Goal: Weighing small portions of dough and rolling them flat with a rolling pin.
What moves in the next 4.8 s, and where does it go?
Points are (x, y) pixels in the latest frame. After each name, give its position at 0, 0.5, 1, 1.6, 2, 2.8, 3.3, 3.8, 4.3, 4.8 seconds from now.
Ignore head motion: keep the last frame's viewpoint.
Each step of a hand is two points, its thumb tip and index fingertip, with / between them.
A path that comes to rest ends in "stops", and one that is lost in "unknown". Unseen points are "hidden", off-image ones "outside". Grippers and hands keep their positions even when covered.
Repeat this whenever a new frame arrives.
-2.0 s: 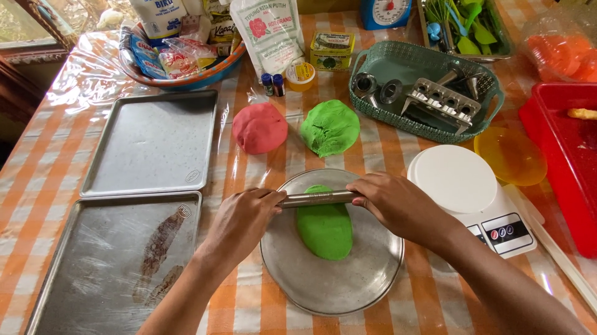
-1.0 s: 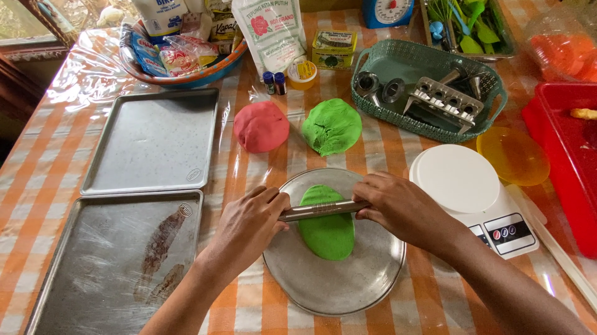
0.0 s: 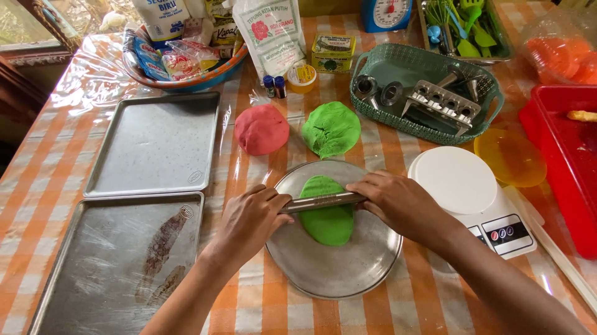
metal rolling pin: (322, 202) (323, 207) (325, 210) (326, 220) (328, 228) (330, 236) (334, 248) (329, 222) (327, 216) (323, 213)
left hand: (288, 215)/(287, 200) (287, 214)/(289, 208) (289, 219)/(291, 209) (296, 229)/(288, 227) (299, 253)/(291, 229) (297, 252)/(287, 243) (298, 263)/(287, 249) (294, 232)/(291, 236) (286, 228)/(284, 223) (286, 220)/(291, 221)
right hand: (359, 207)/(353, 193) (356, 208)/(353, 202) (358, 211)/(354, 204) (358, 220)/(350, 212) (364, 238)/(365, 222) (368, 237)/(372, 238) (390, 249)/(375, 238) (369, 224)/(354, 213) (366, 221)/(365, 213) (368, 214)/(359, 206)

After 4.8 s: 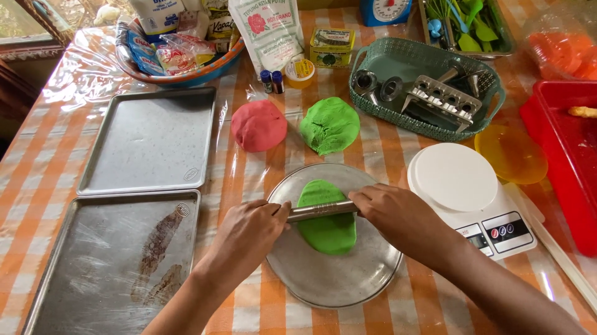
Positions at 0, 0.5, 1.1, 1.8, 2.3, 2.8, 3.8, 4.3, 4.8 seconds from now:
metal rolling pin: (322, 210) (321, 203) (318, 191) (317, 183) (318, 189) (320, 194) (321, 207) (322, 212) (325, 219)
left hand: (284, 218)/(289, 219) (286, 219)/(285, 204) (283, 206)/(287, 202) (274, 187)/(292, 187) (280, 207)/(286, 191) (279, 211)/(288, 195) (281, 215)/(286, 203) (280, 221)/(285, 215) (297, 234)/(293, 215)
right hand: (367, 211)/(358, 204) (359, 206)/(354, 194) (355, 194)/(352, 181) (352, 188)/(343, 169) (366, 189)/(351, 180) (359, 197)/(358, 188) (358, 206)/(355, 199) (354, 214)/(359, 209) (355, 228)/(359, 207)

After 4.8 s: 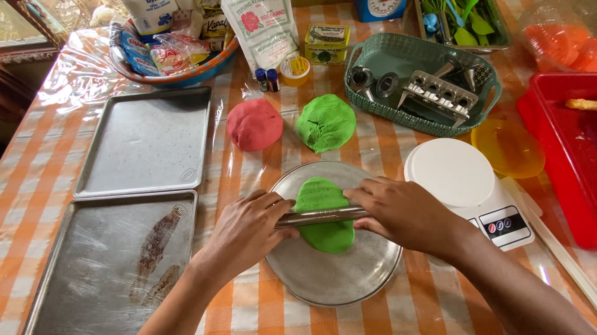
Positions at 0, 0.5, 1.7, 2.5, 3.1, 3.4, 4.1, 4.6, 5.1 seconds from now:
metal rolling pin: (322, 217) (323, 222) (326, 232) (329, 244) (328, 235) (328, 236) (328, 228) (326, 222) (324, 213)
left hand: (295, 233)/(290, 214) (294, 242)/(287, 223) (297, 253)/(282, 236) (298, 270)/(283, 244) (293, 247)/(282, 245) (292, 260)/(280, 241) (293, 249)/(285, 236) (294, 251)/(289, 217) (289, 228)/(285, 221)
right hand: (352, 225)/(356, 204) (363, 230)/(361, 215) (369, 239)/(375, 234) (373, 255)/(372, 237) (367, 237)/(371, 238) (372, 252)/(370, 229) (371, 238)/(375, 225) (363, 238)/(353, 201) (361, 214)/(350, 199)

